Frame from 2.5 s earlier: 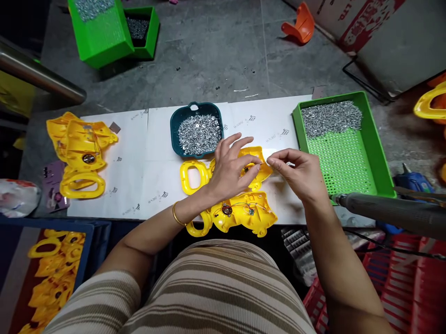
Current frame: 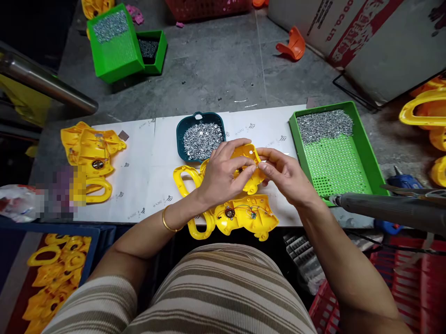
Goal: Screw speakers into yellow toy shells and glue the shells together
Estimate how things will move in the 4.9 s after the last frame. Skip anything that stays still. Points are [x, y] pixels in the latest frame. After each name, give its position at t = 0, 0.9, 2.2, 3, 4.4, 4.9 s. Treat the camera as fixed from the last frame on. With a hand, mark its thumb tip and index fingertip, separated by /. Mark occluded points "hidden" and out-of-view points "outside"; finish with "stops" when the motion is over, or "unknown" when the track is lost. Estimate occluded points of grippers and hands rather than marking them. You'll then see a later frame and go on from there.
yellow toy shell: [224, 173] [234, 218] hidden outside outside hidden
yellow toy shell: [236, 214] [240, 225] hidden outside outside hidden
left hand: [252, 163]/[253, 166] [248, 236]/[256, 183] [264, 254]/[262, 245] unknown
right hand: [256, 163]/[251, 151] [275, 221]/[266, 201] unknown

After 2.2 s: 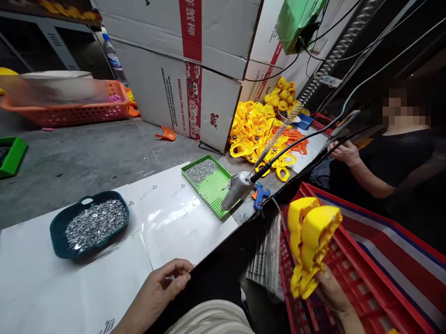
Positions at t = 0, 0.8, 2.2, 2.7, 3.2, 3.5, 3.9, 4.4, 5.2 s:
yellow toy shell: outside outside outside outside outside outside outside outside [186, 221]
yellow toy shell: outside outside outside outside outside outside outside outside [135, 232]
small round wired speaker: outside outside outside outside outside outside outside outside [186, 226]
small round wired speaker: hidden hidden hidden hidden hidden hidden outside outside [130, 238]

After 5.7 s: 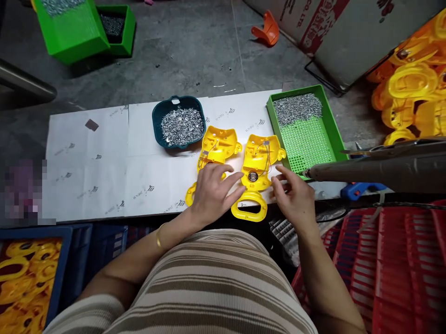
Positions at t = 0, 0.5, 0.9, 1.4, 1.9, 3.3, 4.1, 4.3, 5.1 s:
left hand: [240, 186]/[240, 175] [261, 181]/[255, 168] [258, 166]/[254, 175] [254, 169]/[253, 173] [238, 169]/[244, 161] [246, 179]/[250, 153] [245, 180]/[250, 153] [246, 181]/[248, 152] [250, 178]/[250, 175]
right hand: [273, 179]/[275, 168] [262, 168]/[264, 169] [269, 170]/[268, 166] [253, 182]/[251, 170] [263, 180]/[262, 172] [253, 180]/[251, 174] [252, 179]/[251, 177] [255, 180]/[252, 174] [248, 188]/[247, 186]

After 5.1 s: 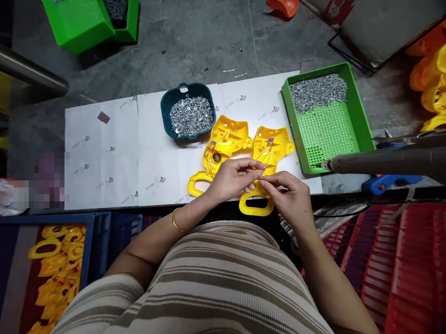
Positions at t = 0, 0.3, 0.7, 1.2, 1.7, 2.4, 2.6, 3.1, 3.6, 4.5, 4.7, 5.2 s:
yellow toy shell: [265, 164] [265, 164] [263, 165] [263, 164] [261, 161] [266, 149] stops
left hand: [263, 171]/[264, 168] [252, 184]/[245, 180] [253, 196]/[245, 189] [251, 193]/[244, 189] [249, 190]/[245, 188] [217, 178]/[212, 160] [218, 174]/[216, 157] [215, 159]/[217, 162] [210, 161]/[215, 168] [199, 160]/[209, 145] [207, 165]/[209, 138] [216, 172]/[211, 144]
right hand: [261, 181]/[260, 180] [268, 183]/[267, 179] [263, 184]/[262, 183] [262, 190]/[259, 181] [276, 195]/[261, 179] [224, 169]/[221, 162] [222, 167]/[222, 165] [221, 161]/[220, 153] [217, 160]/[215, 149] [224, 166]/[227, 162] stops

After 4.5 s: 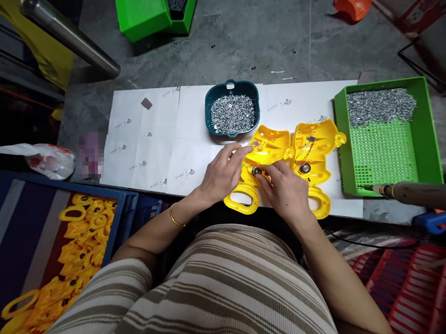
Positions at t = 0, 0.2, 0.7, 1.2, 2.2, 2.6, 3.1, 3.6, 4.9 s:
left hand: [235, 163]/[249, 150] [240, 169]/[250, 143] [248, 177]/[251, 149] [249, 177]/[249, 146] [240, 176]/[237, 180] [258, 179]/[253, 181] [253, 192]/[244, 187] [249, 191]/[245, 189] [242, 194]/[238, 168]
right hand: [259, 174]/[261, 169] [257, 172]/[260, 169] [255, 173]/[257, 170] [259, 177]/[258, 170] [257, 185]/[252, 179] [245, 187]/[244, 191] [251, 179]/[253, 183] [246, 186]/[244, 181] [251, 185]/[250, 184]

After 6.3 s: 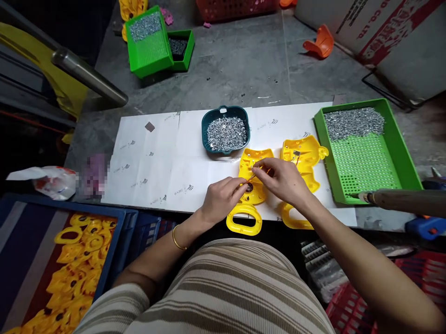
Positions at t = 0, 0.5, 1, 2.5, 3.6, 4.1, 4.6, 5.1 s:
yellow toy shell: [251, 186] [250, 186] [250, 186] [247, 191] [251, 192] [252, 193] [256, 201] [254, 201]
gray electric screwdriver: [408, 201] [408, 201] [408, 201] [408, 201] [408, 201] [408, 201] outside outside
left hand: [246, 186]/[246, 184] [266, 177]/[259, 162] [255, 168]/[256, 163] [251, 174]/[249, 172] [258, 177]/[256, 174] [258, 177]/[254, 175] [257, 182]/[257, 185] [255, 184]/[255, 184]
right hand: [256, 167]/[255, 167] [260, 166]/[258, 165] [264, 164]/[261, 164] [257, 176]/[253, 172] [262, 178]/[261, 175] unknown

